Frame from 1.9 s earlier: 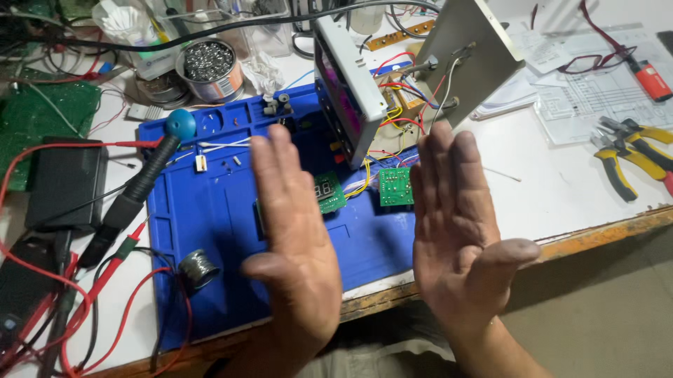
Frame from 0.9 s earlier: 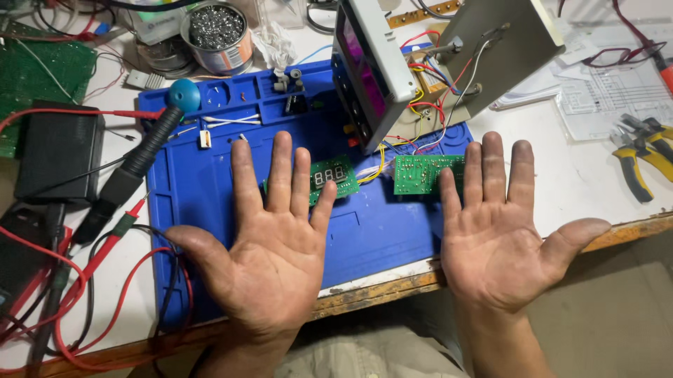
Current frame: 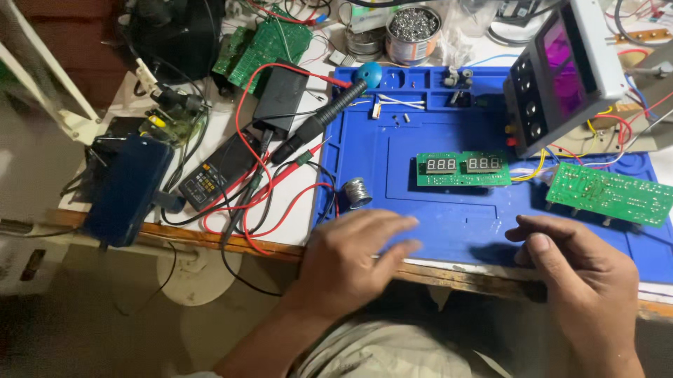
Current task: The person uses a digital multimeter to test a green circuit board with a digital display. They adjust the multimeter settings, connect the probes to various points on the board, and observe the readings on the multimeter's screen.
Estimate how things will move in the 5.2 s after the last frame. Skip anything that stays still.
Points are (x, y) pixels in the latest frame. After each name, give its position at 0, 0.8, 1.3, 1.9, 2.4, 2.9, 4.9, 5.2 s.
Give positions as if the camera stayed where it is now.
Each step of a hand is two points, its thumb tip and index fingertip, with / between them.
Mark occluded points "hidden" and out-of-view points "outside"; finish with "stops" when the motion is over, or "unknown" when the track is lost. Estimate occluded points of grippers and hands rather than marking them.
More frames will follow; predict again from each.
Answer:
small spool of solder wire: (356, 193) (362, 142) (358, 136) stops
left hand: (420, 249)/(416, 231) (363, 147)/(360, 138) (418, 223)/(420, 171) (421, 204)/(429, 161) (547, 185)/(570, 90) (561, 140)/(631, 55) (220, 125)/(211, 133) (236, 242)/(219, 224)
right hand: (539, 244)/(524, 226) (519, 267)/(507, 248) (641, 249)/(665, 225) (635, 235)/(669, 189) outside (656, 100)/(634, 81) unknown

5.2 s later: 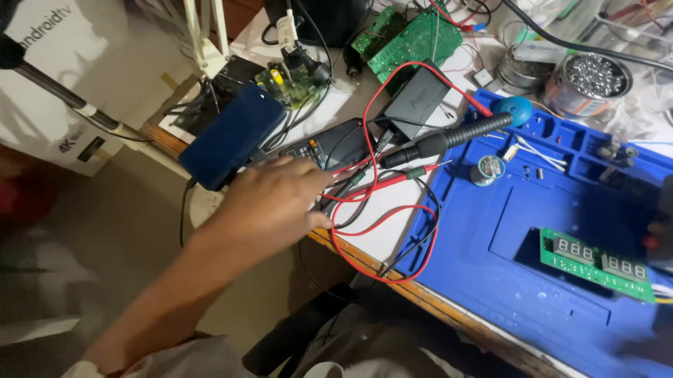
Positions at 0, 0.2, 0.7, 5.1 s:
black digital multimeter: (321, 152) (329, 154) (329, 152) (499, 229)
red test probe with lead: (391, 182) (391, 182) (369, 200) hidden
left hand: (324, 224)/(315, 200) (324, 218)/(328, 202) (303, 174)/(292, 166) (455, 301)/(456, 238)
right hand: (564, 358)/(558, 324) (434, 260)/(430, 227) (390, 208)/(381, 204) unknown

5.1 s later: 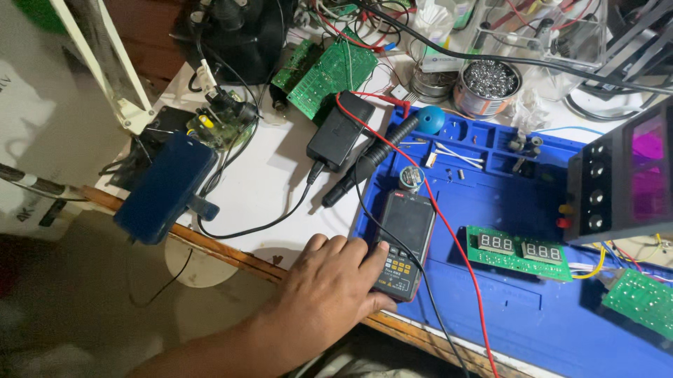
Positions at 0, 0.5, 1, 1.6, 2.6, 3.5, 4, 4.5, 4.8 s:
black digital multimeter: (403, 244) (390, 249) stops
red test probe with lead: hidden hidden hidden hidden outside (420, 348) (470, 324) (416, 374) (463, 355)
black test probe with lead: hidden hidden hidden hidden hidden (458, 373) (477, 345) (471, 375) outside
left hand: (396, 314)/(387, 253) (390, 314)/(384, 254) (384, 318)/(380, 254) (389, 90)/(391, 91) (349, 156)/(351, 161) (398, 351)/(402, 315) (459, 260)/(492, 247) (66, 375)/outside outside

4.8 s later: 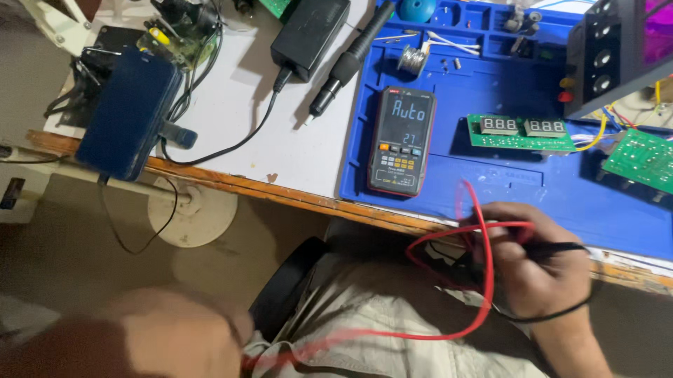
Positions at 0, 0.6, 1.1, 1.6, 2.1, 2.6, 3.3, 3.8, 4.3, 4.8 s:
red test probe with lead: (494, 231) (449, 253) (442, 227) (425, 240) (413, 232) (413, 235) (424, 213) (510, 242) outside (493, 358)
black test probe with lead: (536, 252) (483, 269) (471, 254) (447, 258) (426, 236) (426, 242) (435, 212) (535, 252) outside (508, 366)
left hand: (113, 374)/outside (432, 282)/(433, 274) (390, 233)/(390, 216) (404, 171)/(407, 141) (406, 168)/(396, 113) (406, 169)/(391, 111) (408, 171)/(392, 113) (373, 178)/(372, 157) (365, 168)/(387, 158) (372, 204)/(365, 187)
right hand: (501, 241)/(483, 219) (429, 272)/(426, 248) (454, 242)/(437, 212) (455, 259)/(423, 232) (425, 228)/(409, 219) (422, 230)/(412, 225) (428, 219)/(436, 212) (488, 248)/(493, 241) (511, 359)/(523, 339) (475, 343)/(475, 320)

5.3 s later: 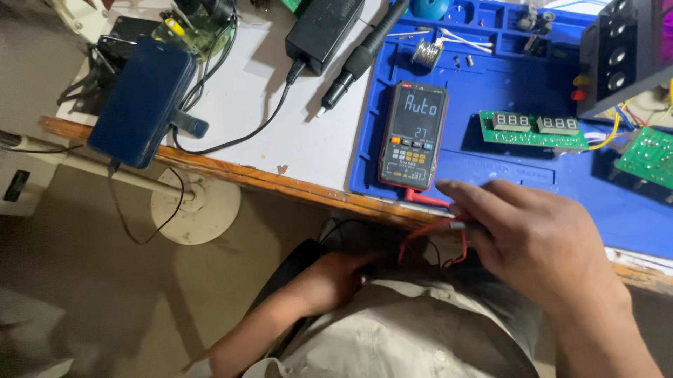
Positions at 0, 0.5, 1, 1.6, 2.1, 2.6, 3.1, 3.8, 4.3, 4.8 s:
red test probe with lead: (452, 224) (453, 203) stops
black test probe with lead: (463, 226) (455, 204) (454, 203) (456, 203) (454, 201) (454, 202) (454, 200) (454, 199) (454, 205) (453, 206)
left hand: (365, 287)/(389, 263) (347, 238)/(357, 210) (385, 207)/(387, 207) (378, 202)/(385, 202) (387, 204)/(387, 207) (377, 213)/(384, 207) (378, 199)/(383, 204) (382, 195)/(382, 189) (383, 224)/(430, 93) (391, 215)/(434, 103)
right hand: (467, 223)/(444, 191) (469, 207)/(437, 175) (467, 206)/(435, 174) (466, 211)/(435, 178) (465, 205)/(435, 177) stops

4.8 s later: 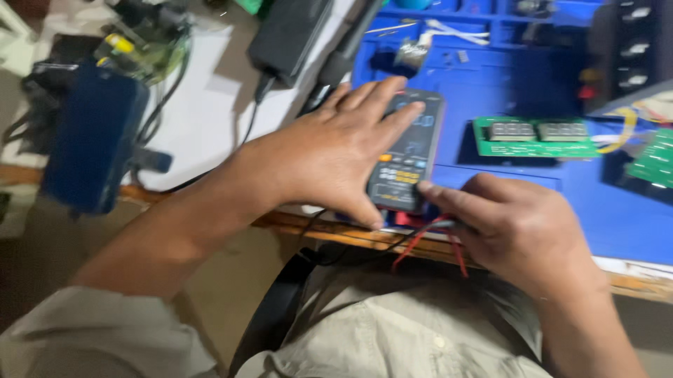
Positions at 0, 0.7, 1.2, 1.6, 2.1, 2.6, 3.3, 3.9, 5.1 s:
red test probe with lead: (442, 220) (636, 293) (541, 288) (597, 241) (591, 250) (590, 251) (593, 251) (657, 284) (557, 263)
black test probe with lead: (447, 225) (576, 252) (513, 259) (582, 240) (577, 250) (577, 250) (580, 250) (595, 243) outside
left hand: (381, 236)/(420, 109) (530, 287)/(532, 253) (500, 258)/(476, 267) (400, 210)/(378, 167) (400, 229)/(375, 158) (415, 226)/(392, 174) (409, 226)/(391, 167) (495, 257)/(480, 221) (600, 263)/(608, 235)
right hand: (458, 221)/(429, 194) (612, 298)/(572, 221) (543, 286)/(522, 252) (612, 257)/(581, 238) (589, 259)/(564, 227) (583, 259)/(564, 230) (579, 257)/(560, 228) (645, 282)/(595, 247) outside

